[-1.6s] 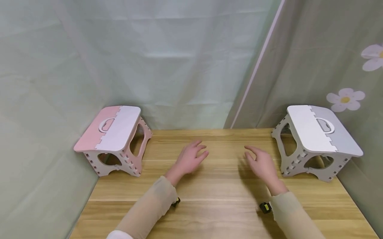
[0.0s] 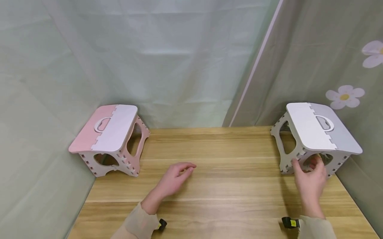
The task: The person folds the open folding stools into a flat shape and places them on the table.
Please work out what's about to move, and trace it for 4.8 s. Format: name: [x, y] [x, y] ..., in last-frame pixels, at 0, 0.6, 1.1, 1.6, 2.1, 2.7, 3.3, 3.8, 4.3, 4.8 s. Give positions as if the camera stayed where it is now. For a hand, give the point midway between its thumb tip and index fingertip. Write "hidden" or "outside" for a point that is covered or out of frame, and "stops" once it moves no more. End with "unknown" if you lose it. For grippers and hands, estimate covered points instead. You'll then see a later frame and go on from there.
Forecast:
grey and white folding stool: [316, 138] [316, 138] [316, 139] [313, 140] [303, 141] [276, 143] [258, 146] [250, 147] [242, 149] [234, 151]
right hand: [299, 158] [294, 159] [291, 160] [288, 163] [284, 164] [275, 167] [268, 170] [262, 171] [255, 172] [250, 171]

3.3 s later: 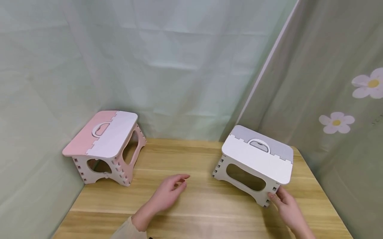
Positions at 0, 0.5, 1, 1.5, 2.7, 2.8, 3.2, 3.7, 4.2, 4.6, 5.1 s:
grey and white folding stool: [254, 163] [246, 164] [238, 165] [231, 166] [226, 165] stops
left hand: [182, 180] [180, 174] [182, 174] [185, 174] [187, 182] [188, 183] [188, 184] [189, 189] [190, 192] stops
right hand: [263, 188] [257, 189] [250, 189] [244, 188] [240, 184] [239, 185] [238, 188] stops

